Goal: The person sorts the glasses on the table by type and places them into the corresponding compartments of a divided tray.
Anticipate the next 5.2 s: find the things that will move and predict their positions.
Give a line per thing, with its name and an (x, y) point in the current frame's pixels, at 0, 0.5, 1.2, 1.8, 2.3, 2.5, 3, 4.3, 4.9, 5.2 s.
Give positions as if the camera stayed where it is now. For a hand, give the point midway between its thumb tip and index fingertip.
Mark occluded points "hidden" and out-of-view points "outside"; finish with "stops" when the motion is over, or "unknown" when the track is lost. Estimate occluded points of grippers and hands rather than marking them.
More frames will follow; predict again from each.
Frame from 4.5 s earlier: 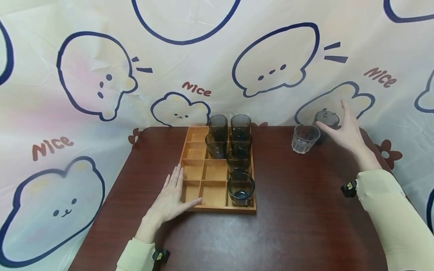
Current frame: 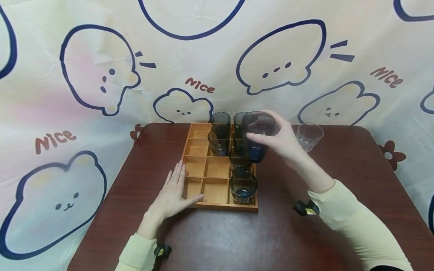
dark smoky glass tumbler: (258, 135) (226, 140) (212, 153) (210, 159) (210, 162) (210, 162) (212, 160) (216, 158) stops
right hand: (247, 124) (216, 133) (202, 150) (201, 160) (203, 162) (203, 161) (203, 159) (205, 156) (222, 140) (250, 131)

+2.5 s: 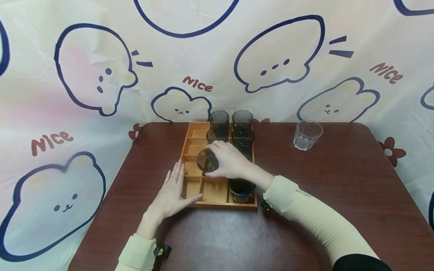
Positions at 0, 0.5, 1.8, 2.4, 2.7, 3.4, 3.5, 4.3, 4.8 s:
right hand: (202, 161) (202, 158) (203, 155) (220, 139) (249, 130) (289, 120) (293, 120) (303, 125) (308, 129)

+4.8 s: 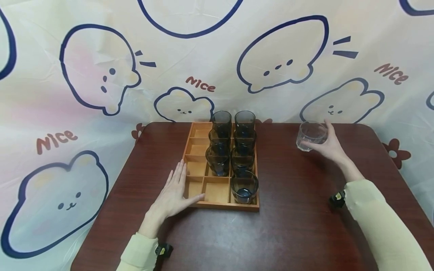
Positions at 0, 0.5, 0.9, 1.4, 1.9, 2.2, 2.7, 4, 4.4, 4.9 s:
clear faceted glass: (310, 136) (311, 136) (313, 138) (305, 136) (294, 130) (282, 123) (255, 110) (198, 109) (195, 117) (193, 119)
right hand: (311, 130) (307, 130) (311, 130) (308, 126) (297, 117) (283, 109) (252, 95) (193, 98) (191, 109) (191, 117)

